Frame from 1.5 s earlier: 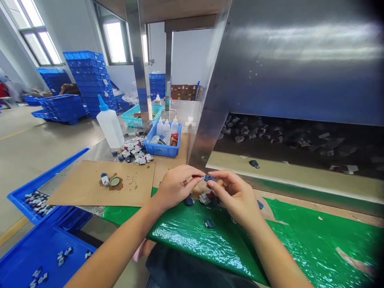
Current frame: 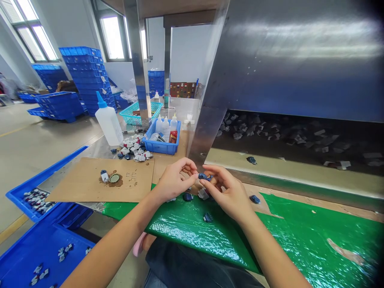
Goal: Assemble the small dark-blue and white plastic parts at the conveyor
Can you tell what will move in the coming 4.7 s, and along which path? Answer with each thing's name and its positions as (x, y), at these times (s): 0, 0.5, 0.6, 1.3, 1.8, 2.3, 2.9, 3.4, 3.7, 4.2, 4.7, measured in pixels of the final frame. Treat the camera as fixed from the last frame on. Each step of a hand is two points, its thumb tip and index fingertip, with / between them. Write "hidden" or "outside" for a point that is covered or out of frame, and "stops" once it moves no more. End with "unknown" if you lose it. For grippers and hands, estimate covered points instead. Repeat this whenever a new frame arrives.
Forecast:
left hand: (198, 176)/(196, 171) (199, 175)/(201, 168) (199, 175)/(202, 172) (198, 174)/(200, 173) (197, 178)/(200, 169) (195, 180)/(196, 174) (194, 180)/(202, 166) (192, 180)/(200, 169) (195, 178)/(200, 174) (198, 174)/(198, 172) (199, 176)/(199, 175)
right hand: (202, 179)/(201, 168) (205, 176)/(204, 168) (205, 177)/(203, 170) (204, 178)/(203, 171) (203, 178)/(201, 172) (203, 180)/(199, 173) (203, 179)/(201, 173) (201, 181)/(198, 175) (205, 179)/(201, 175) (202, 180)/(200, 172) (205, 177)/(200, 178)

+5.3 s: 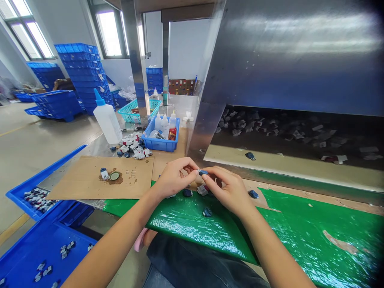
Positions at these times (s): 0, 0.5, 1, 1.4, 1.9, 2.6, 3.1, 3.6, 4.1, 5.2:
small dark-blue plastic part: (203, 172) (219, 163) (220, 164) (215, 170) (210, 170) (209, 173) (211, 173) (210, 176) (212, 166) (207, 172)
white and red plastic parts: (202, 190) (207, 188) (202, 178) (197, 167) (198, 166) (199, 168) (202, 171) (200, 174) (202, 166) (199, 169)
left hand: (197, 172)/(197, 173) (210, 195)/(212, 180) (197, 184)/(208, 177) (196, 170)/(201, 165) (202, 172)/(202, 163) (201, 174)/(204, 166) (202, 175)/(208, 169) (200, 179)/(206, 172) (205, 170)/(206, 162) (200, 168)/(198, 167)
right hand: (203, 175)/(199, 175) (220, 165)/(216, 166) (221, 166)/(215, 166) (215, 170)/(213, 175) (211, 172)/(208, 173) (210, 173)/(207, 177) (211, 172)/(202, 172) (208, 176)/(202, 176) (209, 172)/(206, 160) (204, 175)/(206, 172)

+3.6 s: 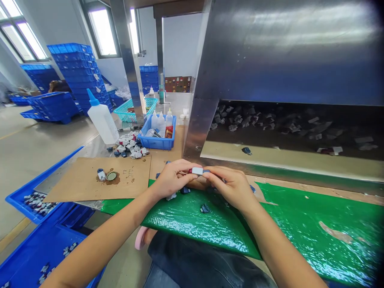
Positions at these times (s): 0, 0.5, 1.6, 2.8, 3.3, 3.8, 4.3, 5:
small dark-blue plastic part: (206, 172) (208, 162) (204, 169) (220, 172) (206, 168) stops
white and red plastic parts: (197, 170) (198, 162) (196, 165) (160, 151) (183, 163) (187, 168) stops
left hand: (196, 175)/(202, 168) (201, 167)/(202, 158) (196, 165)/(194, 163) (167, 143)/(163, 147) (186, 165)/(185, 157) (199, 171)/(197, 169) stops
right hand: (204, 172)/(198, 173) (205, 168)/(202, 157) (200, 171)/(202, 169) (211, 172)/(218, 173) (203, 170)/(200, 163) stops

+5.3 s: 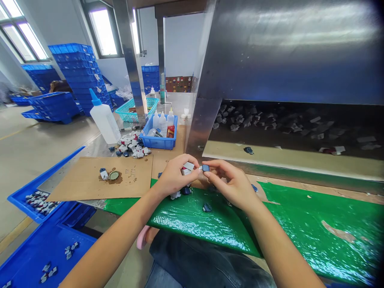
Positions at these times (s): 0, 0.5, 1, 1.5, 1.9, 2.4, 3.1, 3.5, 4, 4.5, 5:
small dark-blue plastic part: (205, 168) (205, 168) (205, 168) (204, 168) (205, 168) (203, 167) (201, 170) (200, 171) stops
white and red plastic parts: (188, 167) (189, 167) (187, 168) (187, 168) (186, 166) (168, 160) (169, 160) (170, 160) (170, 161) (187, 159) (191, 162)
left hand: (200, 170)/(199, 169) (198, 167)/(202, 166) (200, 167)/(197, 171) (197, 166)/(196, 170) (200, 165)/(199, 166) (170, 147)/(178, 148) (171, 148)/(180, 149) (173, 148)/(179, 150) (172, 148)/(180, 150) (188, 165)/(195, 152) (199, 170)/(198, 154)
right hand: (205, 172)/(202, 165) (204, 172)/(202, 166) (204, 171)/(204, 168) (205, 171)/(204, 168) (205, 171)/(204, 166) (203, 171)/(204, 166) (200, 174)/(202, 170) (199, 175)/(200, 172) (198, 178)/(198, 174) stops

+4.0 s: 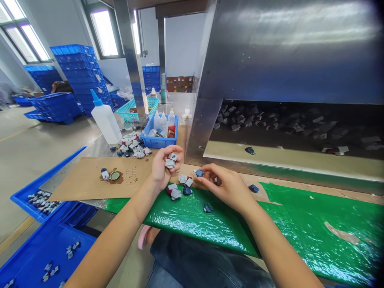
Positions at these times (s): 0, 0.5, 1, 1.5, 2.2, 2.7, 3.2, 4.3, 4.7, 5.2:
white and red plastic parts: (171, 161) (188, 160) (192, 162) (189, 156) (200, 168) (201, 167) (203, 167) stops
left hand: (173, 149)/(181, 150) (189, 165)/(196, 153) (200, 170)/(199, 154) (195, 162)/(188, 142) (192, 167)/(203, 165) (191, 167)/(197, 169) (196, 169)/(201, 165) (200, 170)/(204, 159) (201, 171)/(205, 159) (202, 171)/(200, 154)
right hand: (199, 178)/(199, 174) (201, 177)/(200, 173) (202, 178)/(201, 175) (201, 178)/(200, 175) (202, 177)/(203, 176) (204, 176)/(203, 172) (203, 176)/(208, 178) (201, 178)/(211, 183) stops

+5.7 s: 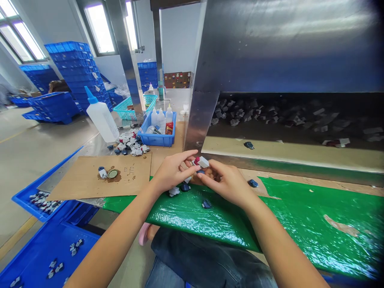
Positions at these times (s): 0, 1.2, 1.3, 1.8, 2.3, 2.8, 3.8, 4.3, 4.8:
small dark-blue plastic part: (200, 171) (200, 171) (200, 171) (200, 171) (204, 169) (204, 169) (205, 165) stops
right hand: (199, 174)/(209, 178) (199, 174)/(209, 179) (199, 174)/(209, 179) (200, 174)/(209, 179) (204, 173)/(204, 171) (204, 173)/(204, 172) (204, 168)/(203, 165) (203, 167)/(202, 163) (203, 167)/(201, 161)

